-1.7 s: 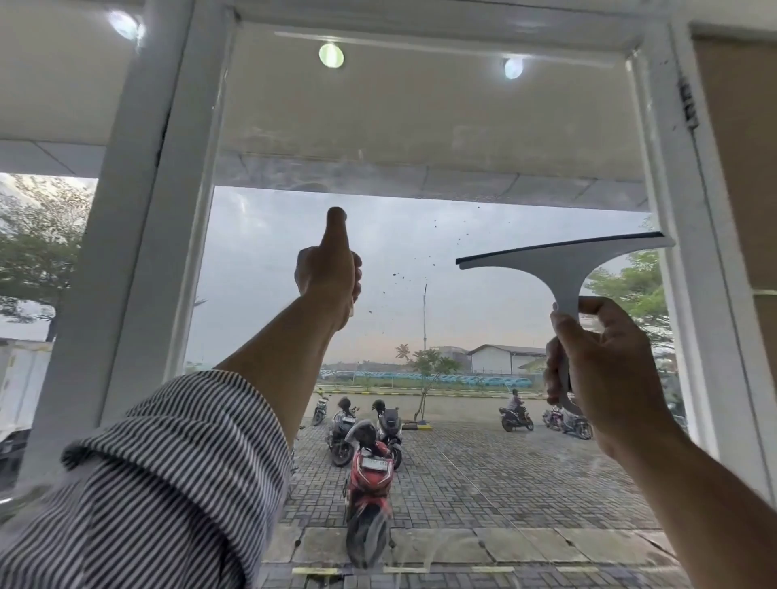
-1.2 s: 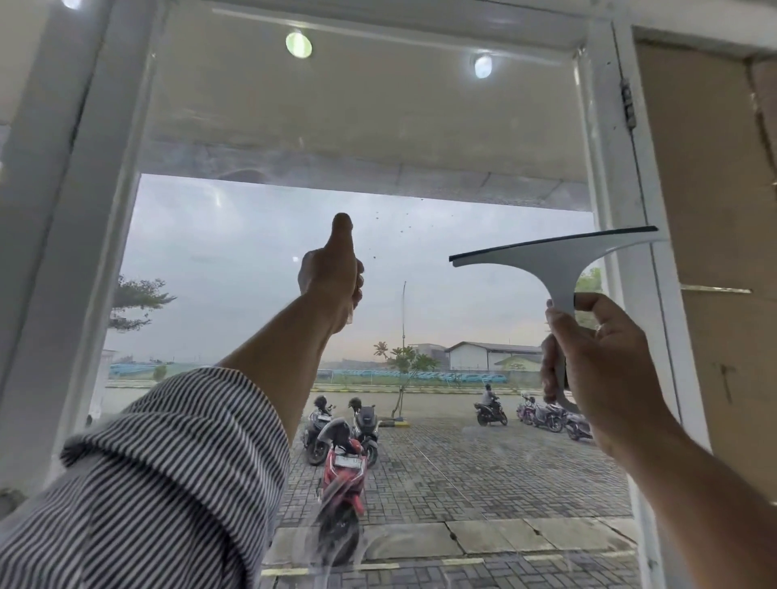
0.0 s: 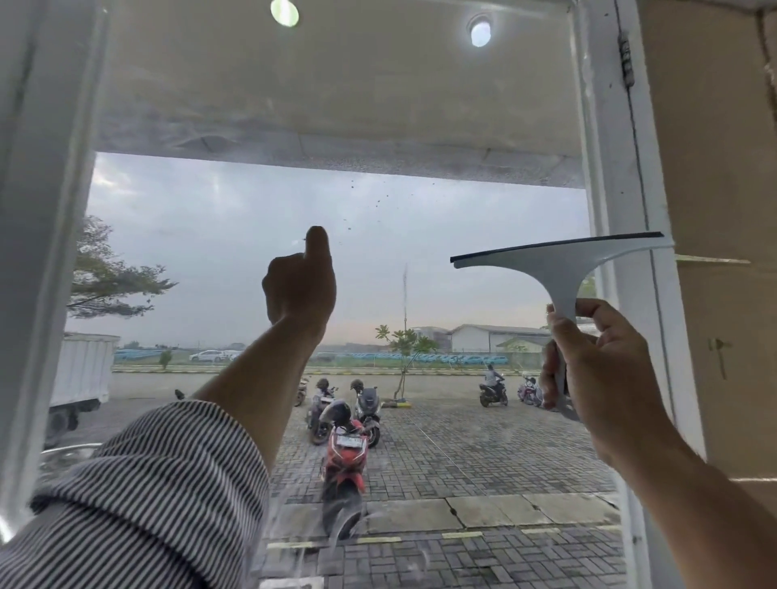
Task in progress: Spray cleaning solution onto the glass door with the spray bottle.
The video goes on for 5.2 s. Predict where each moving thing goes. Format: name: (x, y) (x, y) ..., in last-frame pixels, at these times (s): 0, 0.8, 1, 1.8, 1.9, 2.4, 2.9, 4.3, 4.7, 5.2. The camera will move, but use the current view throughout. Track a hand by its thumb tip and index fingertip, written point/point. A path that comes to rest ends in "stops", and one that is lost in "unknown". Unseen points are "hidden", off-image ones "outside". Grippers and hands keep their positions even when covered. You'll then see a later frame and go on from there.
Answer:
pale blue squeegee with black blade: (560, 273) (393, 273) (369, 276) (330, 331) (325, 338) (316, 356) (339, 390) (594, 393) (599, 402) (608, 409)
small clear spray bottle: hidden hidden hidden (116, 459) (104, 464) (74, 523) (104, 543) (432, 546) (453, 499) (468, 508)
left hand: (308, 228)/(324, 280) (162, 302)/(180, 351) (143, 308)/(160, 354) (113, 395)/(123, 450) (99, 400)/(106, 451) (71, 446)/(74, 496) (115, 458)/(112, 519) (411, 468)/(442, 524) (440, 417)/(461, 475) (448, 433)/(477, 491)
right hand: (553, 311)/(551, 309) (386, 306)/(385, 312) (365, 311)/(363, 317) (326, 368)/(320, 370) (321, 376)/(314, 377) (313, 401)/(308, 394) (334, 427)/(330, 428) (608, 430)/(594, 441) (615, 440)/(599, 450) (622, 448)/(610, 457)

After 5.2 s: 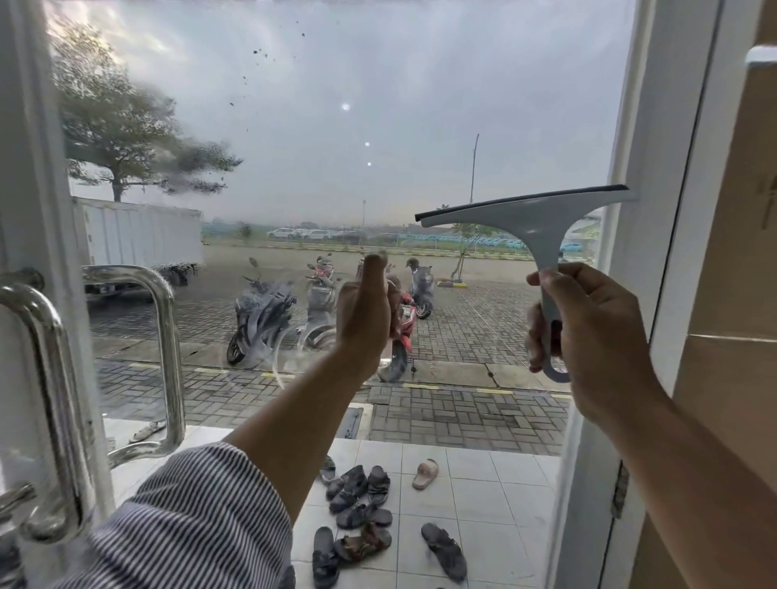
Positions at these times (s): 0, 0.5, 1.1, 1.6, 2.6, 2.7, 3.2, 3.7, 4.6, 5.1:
pale blue squeegee with black blade: (543, 232) (563, 242) (603, 248) (622, 252) (404, 265) (372, 267) (288, 266) (246, 273) (294, 280) (404, 281)
small clear spray bottle: (388, 318) (413, 338) (446, 333) (464, 343) (263, 401) (230, 390) (174, 381) (131, 387) (191, 383) (289, 404)
left hand: (382, 256)/(396, 304) (403, 276)/(416, 316) (441, 276)/(451, 318) (454, 274)/(469, 327) (261, 346)/(258, 388) (231, 333)/(229, 377) (176, 330)/(168, 368) (141, 338)/(130, 372) (197, 338)/(182, 371) (284, 364)/(302, 387)
right hand: (547, 272)/(532, 280) (567, 281)/(549, 289) (609, 288)/(588, 294) (624, 293)/(605, 298) (409, 302)/(394, 313) (378, 303)/(360, 316) (293, 304)/(279, 310) (253, 307)/(239, 314) (301, 315)/(288, 321) (411, 317)/(395, 325)

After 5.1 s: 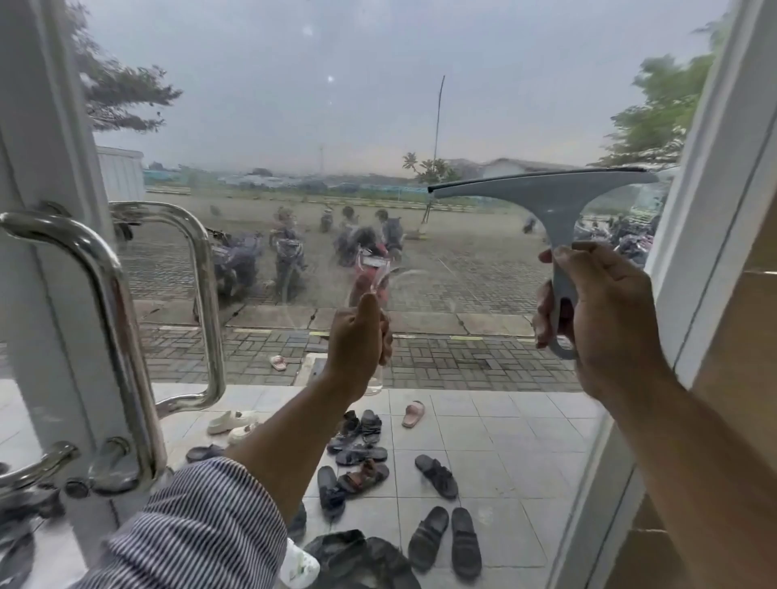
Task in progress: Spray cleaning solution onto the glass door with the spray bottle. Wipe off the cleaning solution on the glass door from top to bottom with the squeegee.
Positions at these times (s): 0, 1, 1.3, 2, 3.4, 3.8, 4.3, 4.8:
pale blue squeegee with black blade: (557, 211) (687, 224) (723, 226) outside (641, 231) (534, 163) outside outside
small clear spray bottle: (379, 346) (492, 340) (521, 344) (583, 345) (441, 387) (371, 296) (132, 117) outside
left hand: (372, 306)/(388, 330) (487, 295)/(498, 315) (519, 297)/(529, 325) (581, 307)/(593, 331) (470, 366)/(471, 370) (392, 282)/(393, 294) (153, 88)/(157, 119) outside
right hand: (561, 250)/(544, 258) (690, 260)/(668, 268) (721, 263)/(702, 270) outside/(763, 279) (643, 267)/(628, 273) (523, 199)/(522, 211) (309, 1)/outside outside

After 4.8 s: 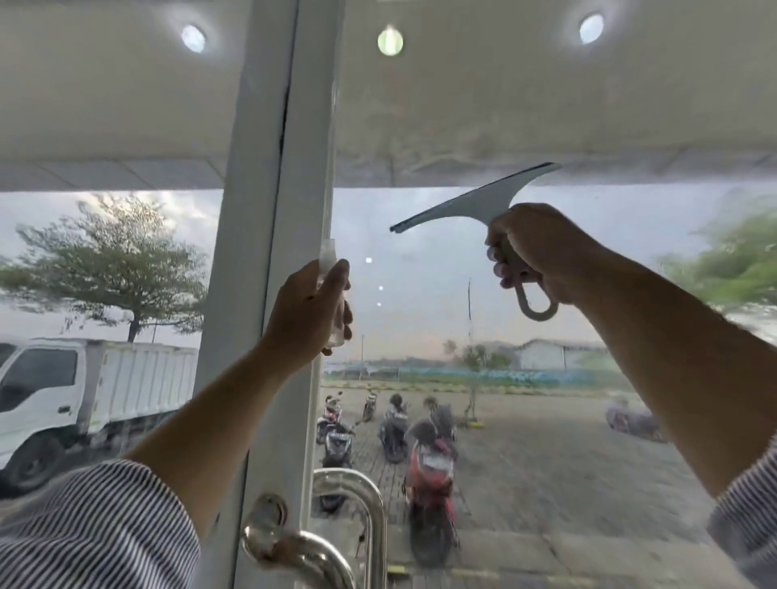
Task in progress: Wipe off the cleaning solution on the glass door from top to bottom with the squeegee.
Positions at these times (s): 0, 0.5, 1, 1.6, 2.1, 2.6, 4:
pale blue squeegee with black blade: (488, 209) (444, 151) (405, 130) (427, 158) (353, 161) (402, 159) (460, 158)
small clear spray bottle: (333, 298) (333, 272) (333, 274) (332, 277) (332, 276) (332, 276) (332, 265)
left hand: (343, 261)/(344, 289) (341, 239)/(343, 266) (341, 241)/(342, 268) (338, 244)/(341, 271) (338, 242)/(343, 270) (340, 243)/(342, 272) (339, 230)/(341, 263)
right hand: (492, 239)/(491, 235) (446, 139)/(450, 172) (402, 123)/(415, 145) (420, 161)/(466, 167) (337, 161)/(380, 163) (390, 160)/(432, 155) (444, 151)/(480, 141)

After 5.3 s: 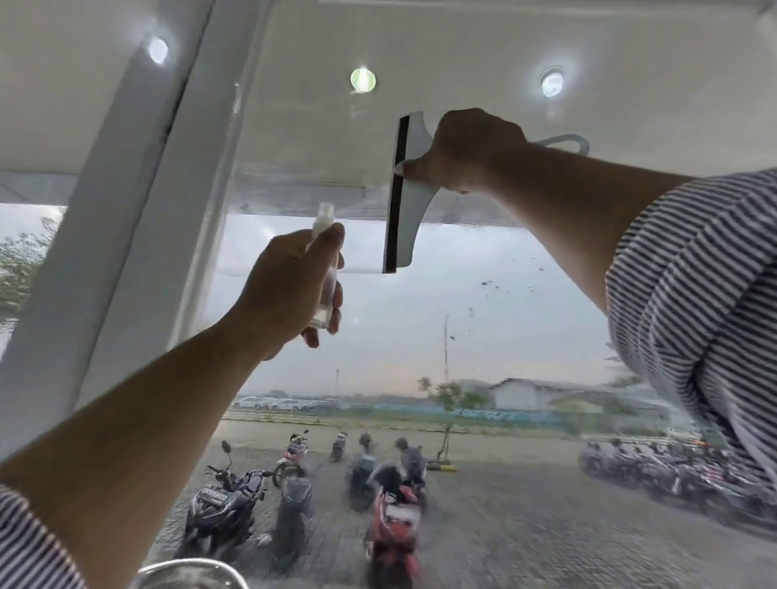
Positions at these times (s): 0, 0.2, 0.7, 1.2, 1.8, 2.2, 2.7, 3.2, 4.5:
pale blue squeegee with black blade: (416, 177) (480, 177) (619, 185) (751, 193) outside outside outside outside outside
small clear spray bottle: (323, 271) (393, 270) (547, 261) (655, 267) (700, 269) (699, 272) (698, 300) (705, 299) (761, 275)
left hand: (340, 229)/(339, 267) (409, 227)/(408, 267) (568, 215)/(562, 257) (680, 223)/(668, 266) (725, 226)/(715, 268) (726, 227)/(712, 270) (720, 258)/(716, 299) (735, 252)/(721, 294) outside
right hand: (404, 164)/(447, 162) (463, 164)/(515, 159) (603, 175)/(667, 170) (732, 183)/outside outside outside outside outside outside

